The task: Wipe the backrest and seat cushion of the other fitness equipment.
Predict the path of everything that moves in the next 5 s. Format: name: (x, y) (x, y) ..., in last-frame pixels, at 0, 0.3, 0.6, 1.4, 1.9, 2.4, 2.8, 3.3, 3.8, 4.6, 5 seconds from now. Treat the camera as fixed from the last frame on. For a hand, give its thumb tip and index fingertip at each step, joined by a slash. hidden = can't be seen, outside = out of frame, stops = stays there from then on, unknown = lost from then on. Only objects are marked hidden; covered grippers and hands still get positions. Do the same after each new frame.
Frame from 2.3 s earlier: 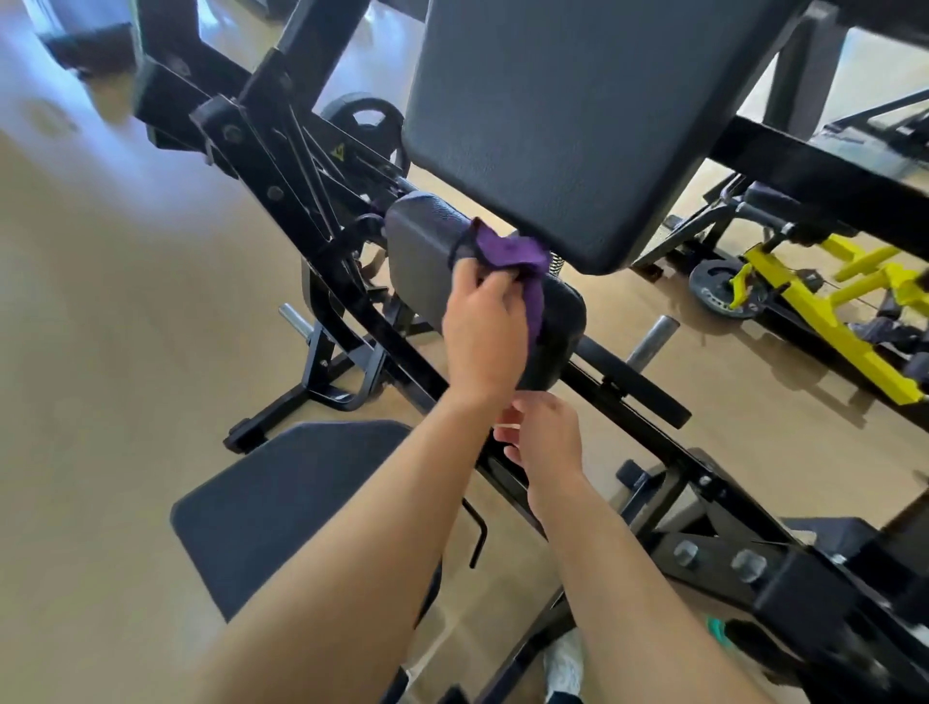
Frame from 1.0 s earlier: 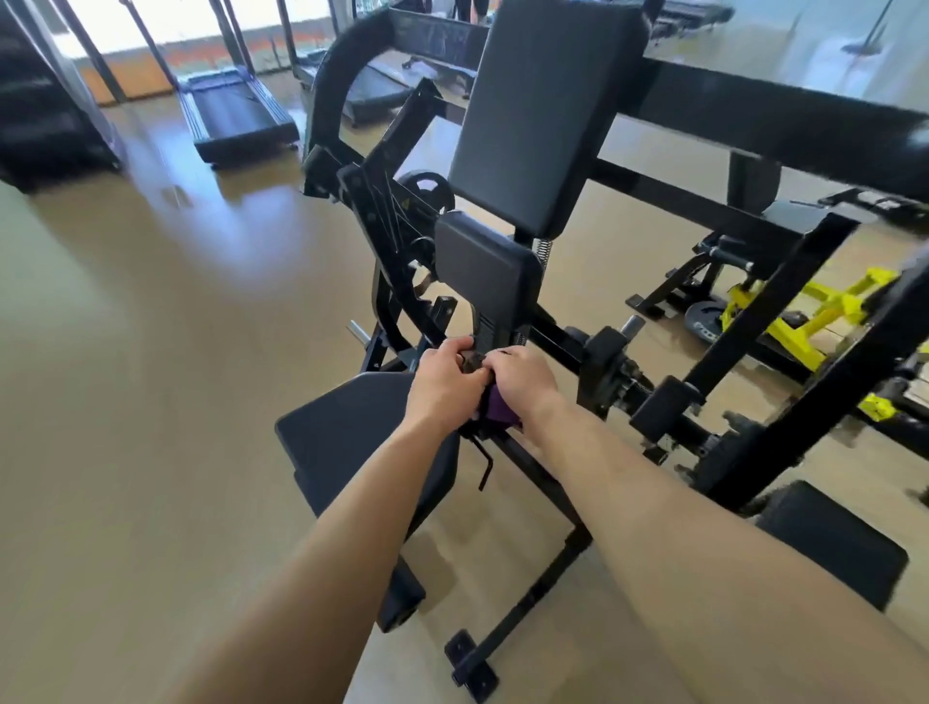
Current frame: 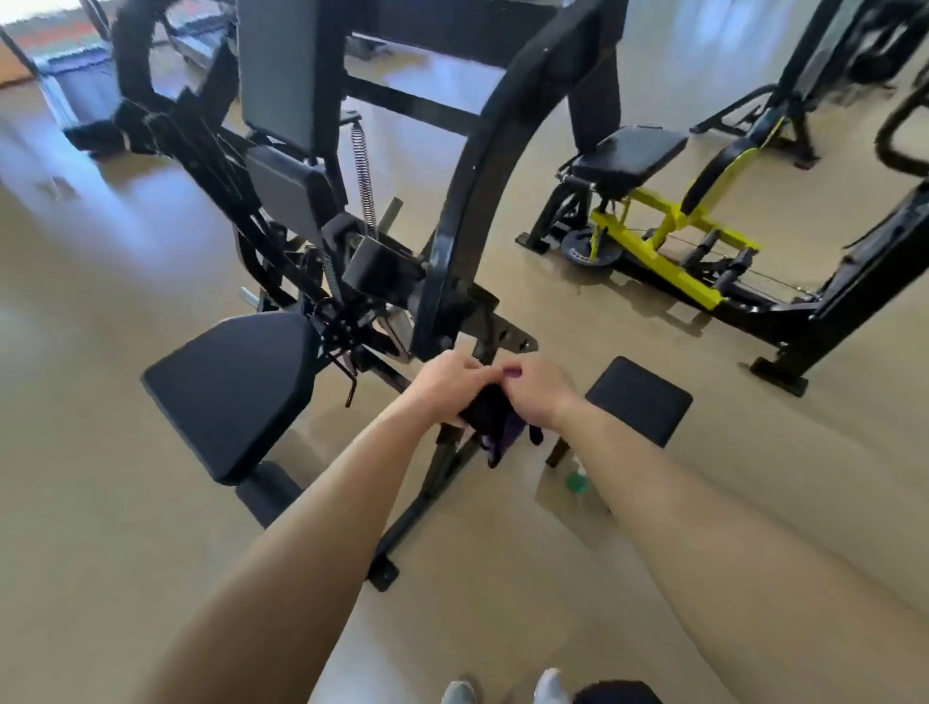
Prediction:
purple and dark gray towel: (496, 415) (654, 363) (796, 312) (773, 132) (712, 72) (644, 33) (601, 34) (570, 23) (585, 25) (564, 28) (589, 40)
left hand: (507, 363)/(495, 392) (630, 347)/(631, 340) (760, 289)/(759, 291) (749, 117)/(752, 118) (692, 62)/(692, 66) (634, 38)/(636, 40) (585, 30)/(586, 27) (560, 33)/(561, 31) (585, 25)/(576, 28) (566, 33)/(564, 40) (588, 46)/(589, 46)
right hand: (503, 372)/(484, 379) (678, 337)/(658, 334) (827, 283)/(807, 280) (782, 108)/(769, 123) (718, 65)/(719, 72) (649, 19)/(641, 20) (607, 33)/(604, 30) (577, 20)/(573, 21) (592, 25)/(589, 30) (573, 29)/(565, 31) (592, 37)/(587, 35)

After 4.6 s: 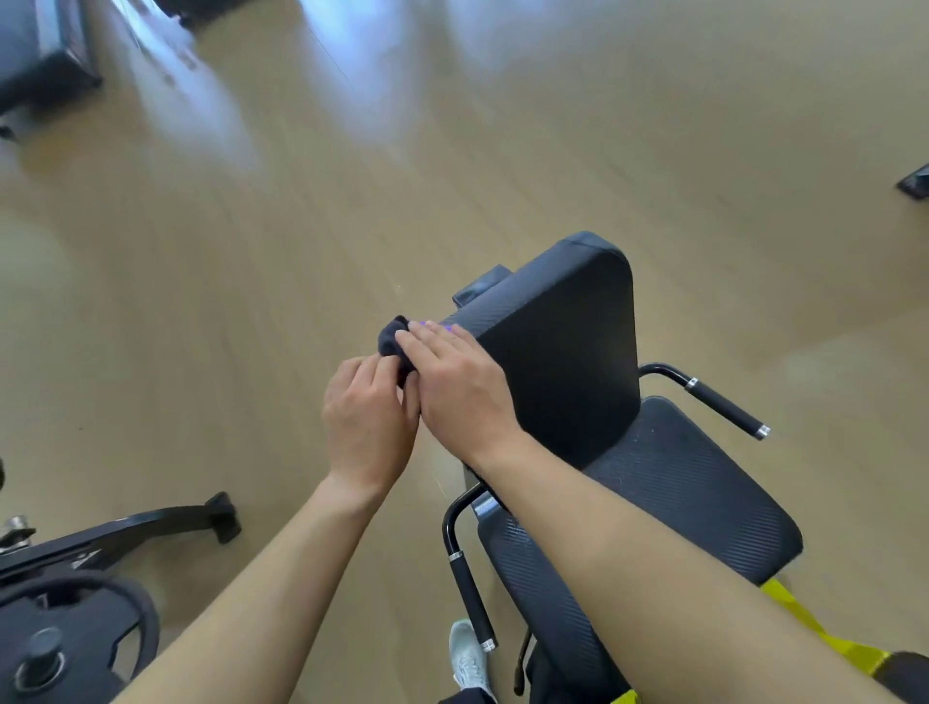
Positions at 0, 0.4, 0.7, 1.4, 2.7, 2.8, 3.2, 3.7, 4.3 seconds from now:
purple and dark gray towel: (404, 341) (459, 449) (510, 497) (650, 357) (481, 408) (548, 330) (489, 432) (428, 349) (557, 243)
left hand: (402, 370)/(400, 382) (452, 472)/(456, 470) (484, 521)/(506, 510) (563, 478)/(584, 461) (450, 456)/(462, 453) (452, 456)/(466, 453) (460, 467)/(472, 469) (407, 459)/(418, 455) (541, 364)/(531, 302)
right hand: (425, 365)/(413, 342) (462, 462)/(458, 421) (492, 495)/(506, 480) (651, 360)/(656, 356) (490, 418)/(469, 395) (548, 353)/(553, 312) (479, 452)/(493, 414) (420, 370)/(411, 334) (565, 240)/(546, 241)

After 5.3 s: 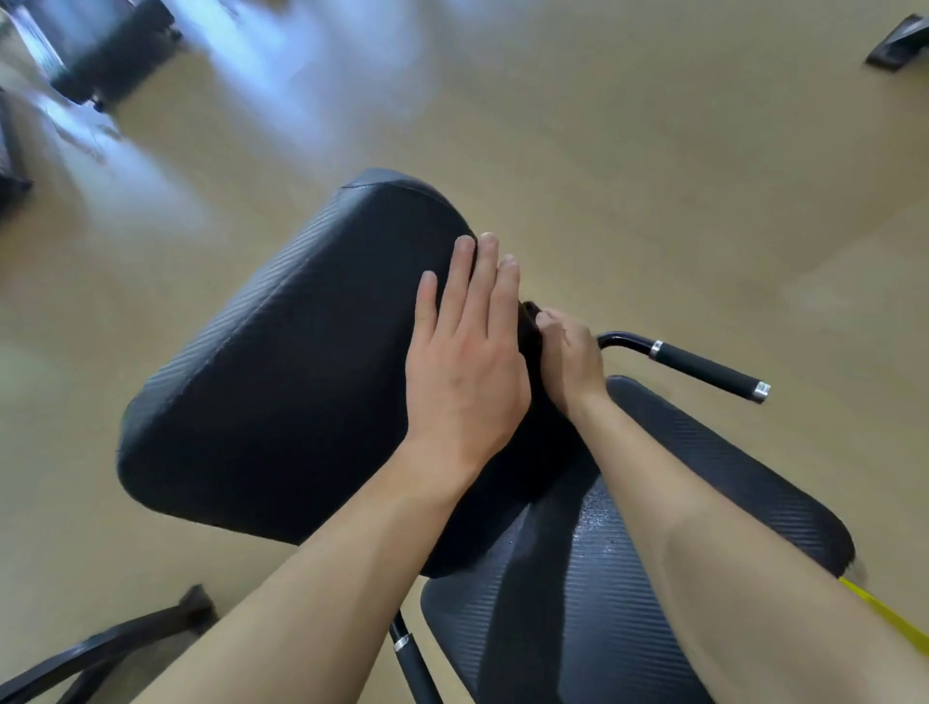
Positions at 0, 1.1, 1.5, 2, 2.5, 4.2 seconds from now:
purple and dark gray towel: (533, 316) (576, 396) (441, 202) (562, 397) (432, 291) (403, 431)
left hand: (489, 337)/(495, 257) (517, 467)/(542, 412) (305, 417)/(338, 335) (362, 490)/(385, 423) (281, 470)/(290, 399) (216, 590)/(209, 532)
right hand: (543, 316)/(538, 348) (586, 382)/(571, 403) (408, 231)/(420, 192) (547, 411)/(574, 373) (354, 326)/(414, 260) (356, 470)/(357, 441)

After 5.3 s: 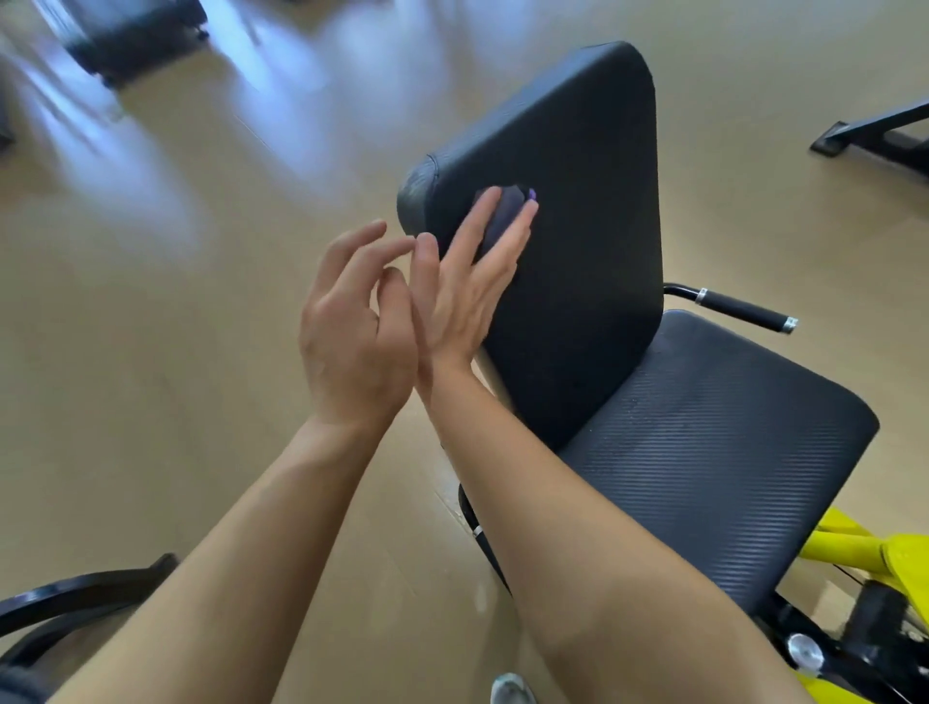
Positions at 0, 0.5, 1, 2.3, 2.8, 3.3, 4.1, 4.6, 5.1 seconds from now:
purple and dark gray towel: (502, 218) (508, 350) (512, 449) (409, 181) (450, 321) (459, 340) (539, 449) (431, 160) (570, 161)
left hand: (381, 273)/(406, 241) (517, 415)/(530, 368) (520, 449)/(505, 446) (375, 172)/(403, 158) (449, 333)/(476, 320) (463, 359)/(487, 355) (521, 441)/(532, 430) (444, 206)/(425, 167) (566, 192)/(580, 163)

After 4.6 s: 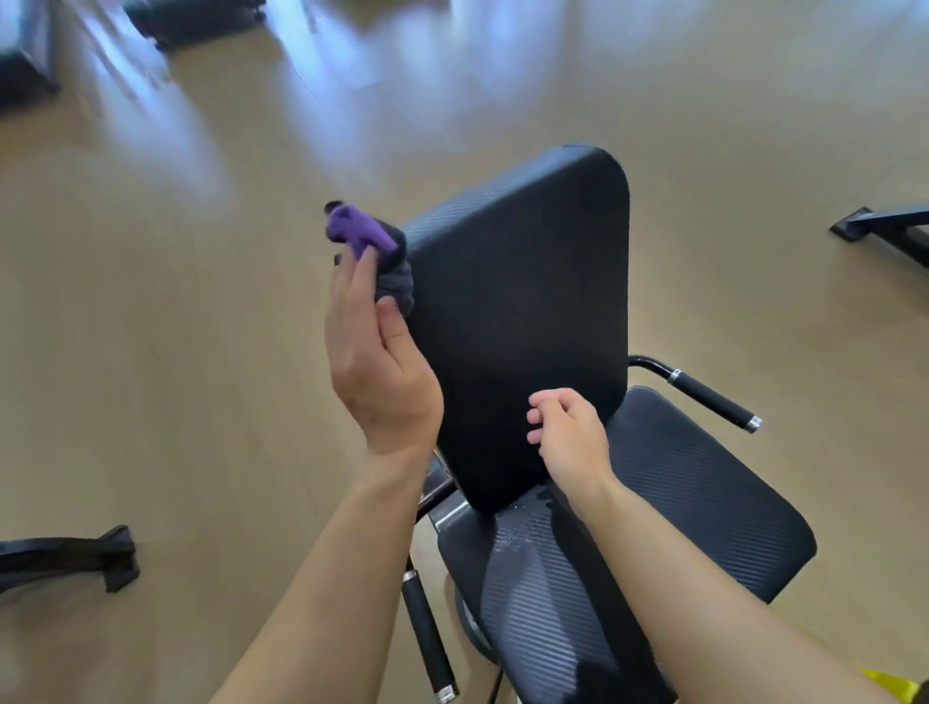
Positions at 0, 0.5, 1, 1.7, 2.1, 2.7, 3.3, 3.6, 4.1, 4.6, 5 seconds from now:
purple and dark gray towel: (372, 253) (524, 260) (509, 292) (669, 381) (639, 364) (625, 401) (603, 425) (591, 436) (572, 457) (529, 491) (448, 514)
left hand: (377, 299)/(367, 256) (513, 291)/(536, 261) (500, 316)/(520, 305) (608, 448)/(620, 436) (594, 469)/(604, 463) (565, 487)/(579, 480) (539, 508)/(554, 501) (503, 517)/(519, 505) (470, 546)/(486, 534) (450, 552)/(461, 542) (446, 542)/(446, 511)
right hand: (546, 405)/(526, 402) (527, 396)/(502, 392) (587, 387)/(570, 370) (661, 360)/(671, 369) (636, 360)/(632, 352) (638, 345)/(603, 369) (646, 369)/(622, 383) (636, 391)/(610, 395) (580, 446)/(563, 436) (516, 512)/(512, 480) (444, 552)/(427, 537)

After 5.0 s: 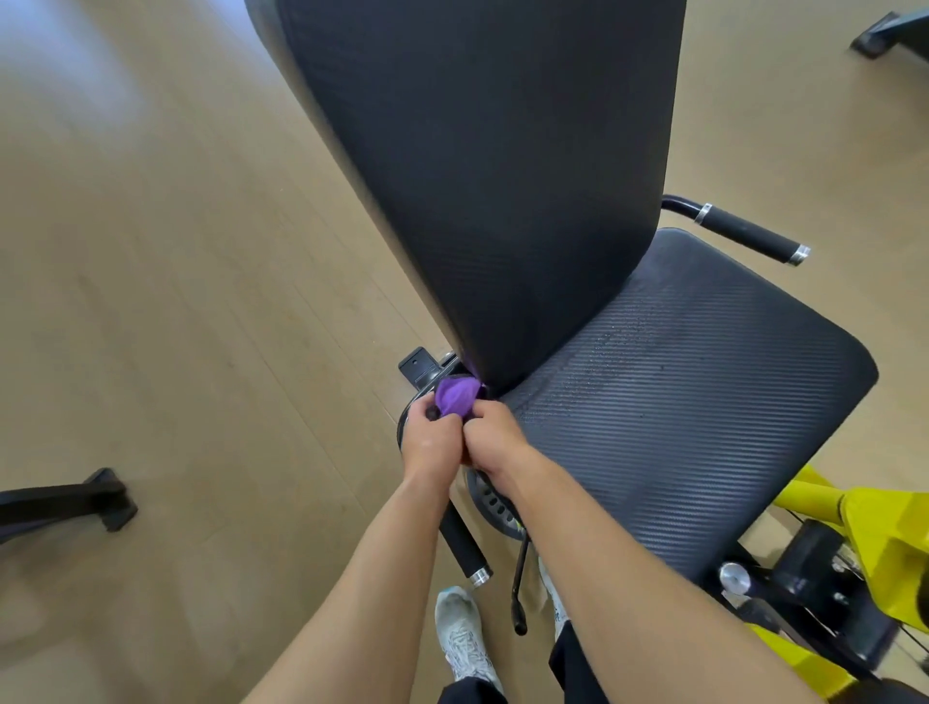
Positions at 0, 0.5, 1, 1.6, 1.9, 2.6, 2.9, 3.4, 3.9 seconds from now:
purple and dark gray towel: (457, 396) (452, 360) (430, 351) (535, 321) (570, 117) (602, 128) (605, 287) (414, 509) outside
left hand: (459, 426)/(454, 394) (461, 376)/(442, 347) (433, 365)/(439, 361) (570, 352)/(584, 359) (489, 278)/(519, 270) (495, 347)/(522, 339) (494, 368)/(517, 364) (376, 461)/(410, 466) outside
right hand: (458, 438)/(436, 424) (542, 401)/(530, 399) (543, 378)/(533, 377) (544, 327)/(528, 322) (584, 164)/(601, 68) (598, 167)/(629, 92) (599, 306)/(617, 279) (427, 497)/(409, 472) outside

